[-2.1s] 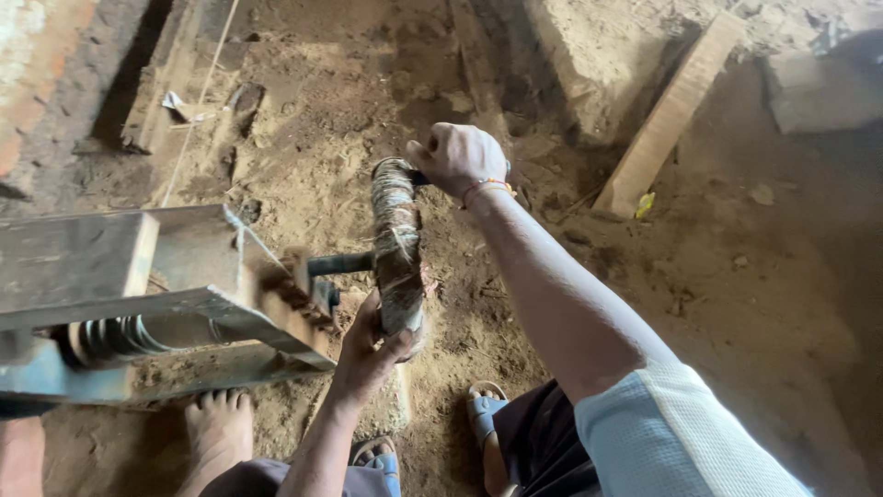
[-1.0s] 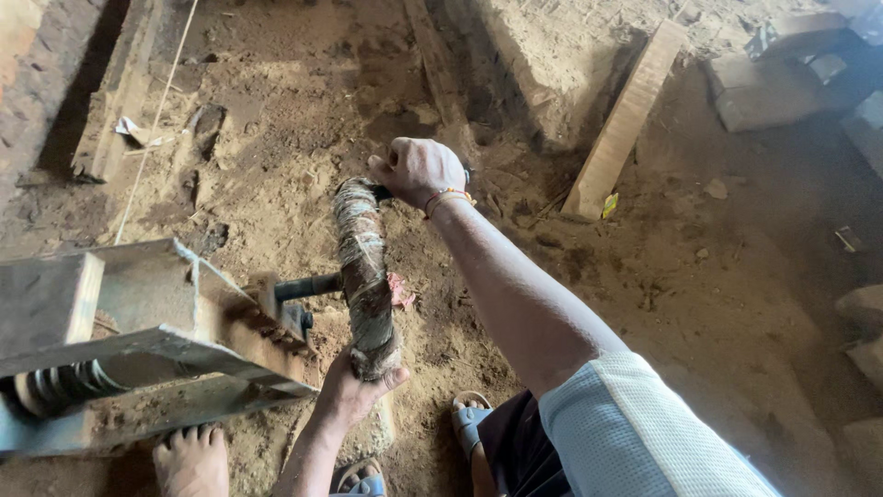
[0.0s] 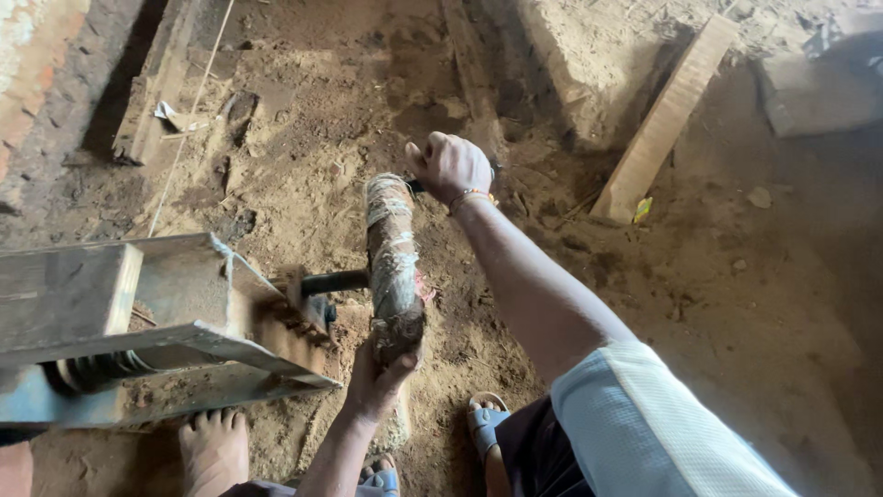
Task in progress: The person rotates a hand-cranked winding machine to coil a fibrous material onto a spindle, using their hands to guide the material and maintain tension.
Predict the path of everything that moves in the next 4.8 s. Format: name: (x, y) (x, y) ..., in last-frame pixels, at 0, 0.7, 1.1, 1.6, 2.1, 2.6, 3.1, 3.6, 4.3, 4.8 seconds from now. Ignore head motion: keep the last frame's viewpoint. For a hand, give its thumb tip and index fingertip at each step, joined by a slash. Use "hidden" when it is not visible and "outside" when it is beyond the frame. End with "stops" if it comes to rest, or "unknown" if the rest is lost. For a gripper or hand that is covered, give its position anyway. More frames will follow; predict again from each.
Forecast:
rope-wrapped crank wheel with handle: (393, 266) (391, 271) (391, 272) (390, 270) (388, 279) (393, 275) (406, 269) (416, 275) (415, 278) (408, 279)
left hand: (414, 359)/(412, 340) (409, 349)/(413, 339) (408, 347)/(413, 337) (423, 375)/(397, 323) (433, 384)/(415, 346) (432, 380)/(402, 323) (423, 357)/(381, 297) (412, 366)/(401, 302) (412, 344)/(410, 308) (415, 317)/(371, 287)
right hand: (408, 148)/(432, 163) (414, 192)/(430, 181) (411, 191)/(430, 181) (411, 191)/(430, 184) (409, 198)/(425, 187) (415, 199)/(431, 198) (425, 211)/(435, 214) (442, 231)/(443, 224) (437, 249)/(442, 228) (430, 272)/(436, 244)

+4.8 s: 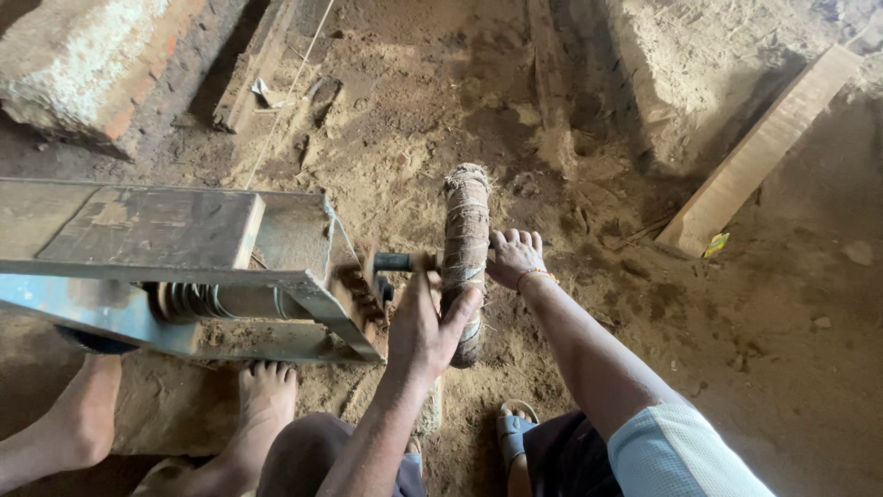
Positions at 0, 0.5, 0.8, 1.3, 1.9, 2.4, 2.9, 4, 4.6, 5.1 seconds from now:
rope-wrapped crank wheel with handle: (465, 258) (463, 260) (451, 252) (460, 265) (458, 262) (455, 265) (450, 262) (461, 276) (471, 275) (473, 269)
left hand: (476, 289)/(435, 257) (475, 258)/(465, 189) (471, 229)/(469, 171) (470, 221)/(460, 171) (470, 198)/(456, 167) (473, 199)/(457, 173) (471, 276)/(469, 216) (474, 233)/(467, 199) (480, 228)/(474, 195) (478, 217)/(472, 194)
right hand: (482, 257)/(492, 232) (483, 255)/(487, 232) (464, 262)/(480, 235) (467, 293)/(480, 259) (472, 307)/(479, 271) (467, 299)/(476, 277) (466, 307)/(476, 275) (472, 343)/(479, 310) (459, 357)/(442, 313) (463, 347)/(446, 317)

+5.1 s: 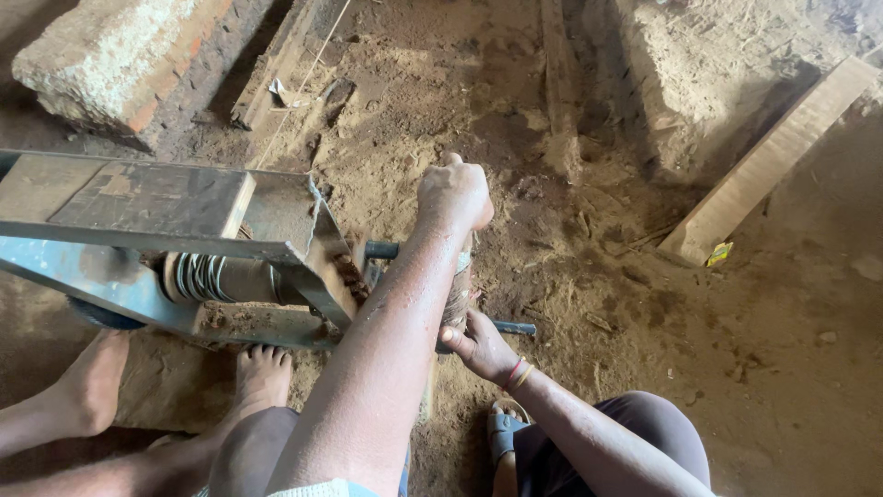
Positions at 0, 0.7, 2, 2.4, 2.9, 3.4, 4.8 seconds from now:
rope-wrapped crank wheel with handle: (459, 260) (462, 255) (444, 270) (452, 265) (456, 260) (458, 270) (458, 259)
left hand: (465, 209)/(462, 187) (471, 192)/(469, 188) (453, 254)/(455, 193) (466, 231)/(463, 194) (468, 219)/(468, 190) (471, 217)/(468, 185) (470, 197)/(462, 181)
right hand: (443, 334)/(433, 307) (448, 311)/(436, 313) (426, 318)/(423, 300) (444, 288)/(433, 291) (453, 281)/(441, 275) (447, 348)/(445, 301) (466, 346)/(471, 329)

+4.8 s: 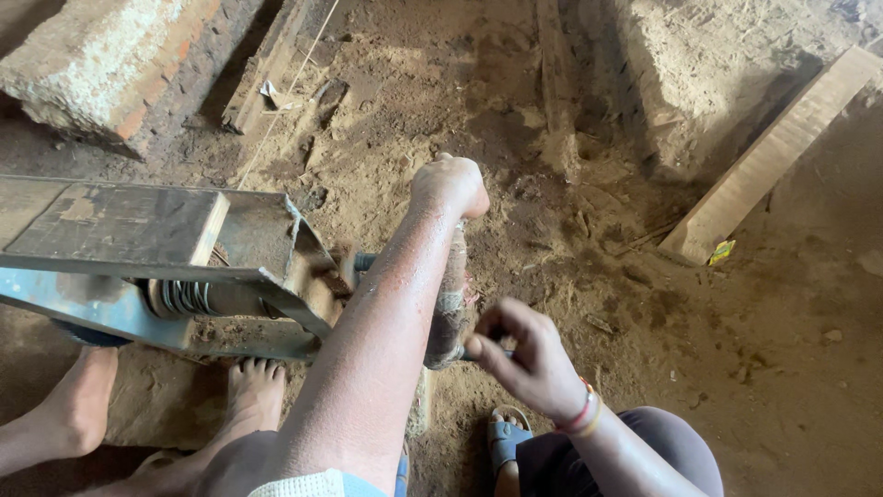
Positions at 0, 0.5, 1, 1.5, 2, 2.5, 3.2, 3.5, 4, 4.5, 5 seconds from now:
left hand: (463, 201)/(455, 184) (462, 202)/(452, 182) (463, 196)/(453, 183) (468, 194)/(461, 189) (474, 175)/(463, 163) (455, 270)/(456, 203) (455, 232)/(455, 189) (456, 225)/(456, 188) (455, 234)/(455, 190) (461, 216)/(459, 188) (471, 199)/(458, 178)
right hand: (458, 360)/(465, 339) (428, 378)/(436, 307) (415, 377)/(419, 316) (421, 367)/(420, 313) (424, 356)/(418, 320) (423, 338)/(423, 322) (428, 301)/(421, 302) (437, 307)/(427, 299) (538, 297)/(522, 260) (544, 268)/(521, 246) (551, 251)/(520, 229)

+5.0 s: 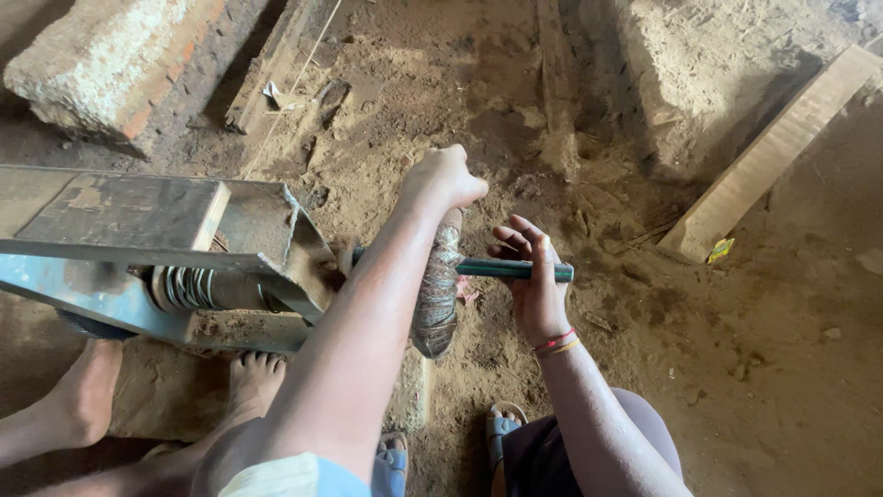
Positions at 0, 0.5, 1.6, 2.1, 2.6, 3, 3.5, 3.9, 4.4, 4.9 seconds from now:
left hand: (470, 190)/(457, 171) (441, 376)/(421, 308) (456, 364)/(442, 288) (448, 337)/(443, 286) (451, 368)/(436, 305) (447, 352)/(445, 325) (435, 348)/(440, 333) (427, 344)/(440, 311) (426, 336)/(443, 321) (456, 362)/(443, 313)
right hand: (547, 239)/(518, 219) (543, 239)/(514, 221) (513, 232)/(523, 220) (509, 177)/(521, 184) (505, 170)/(522, 180) (504, 156)/(520, 168) (507, 142)/(523, 154) (507, 137)/(524, 149) (505, 135)/(523, 145) (508, 127)/(527, 144)

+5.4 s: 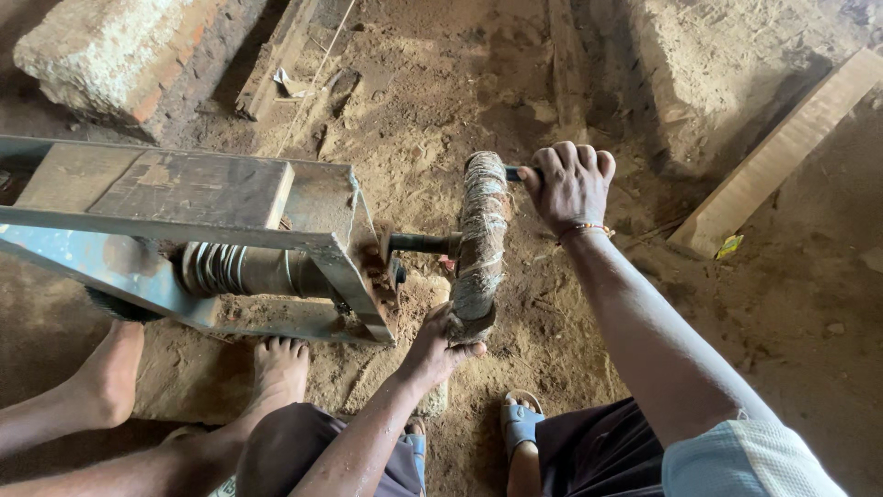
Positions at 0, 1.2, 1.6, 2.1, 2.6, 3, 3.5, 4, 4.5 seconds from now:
left hand: (489, 349)/(488, 318) (487, 359)/(443, 293) (491, 357)/(473, 301) (499, 354)/(487, 319) (466, 346)/(453, 271) (474, 341)/(471, 275) (478, 321)/(484, 278) (478, 329)/(479, 296) (481, 352)/(473, 301)
right hand: (519, 168)/(540, 167) (514, 155)/(535, 167) (512, 155)/(534, 166) (515, 155)/(534, 175) (514, 164)/(533, 168) (513, 177)/(532, 156) (513, 179)/(522, 165) (512, 187)/(520, 175) (511, 185)/(517, 174)

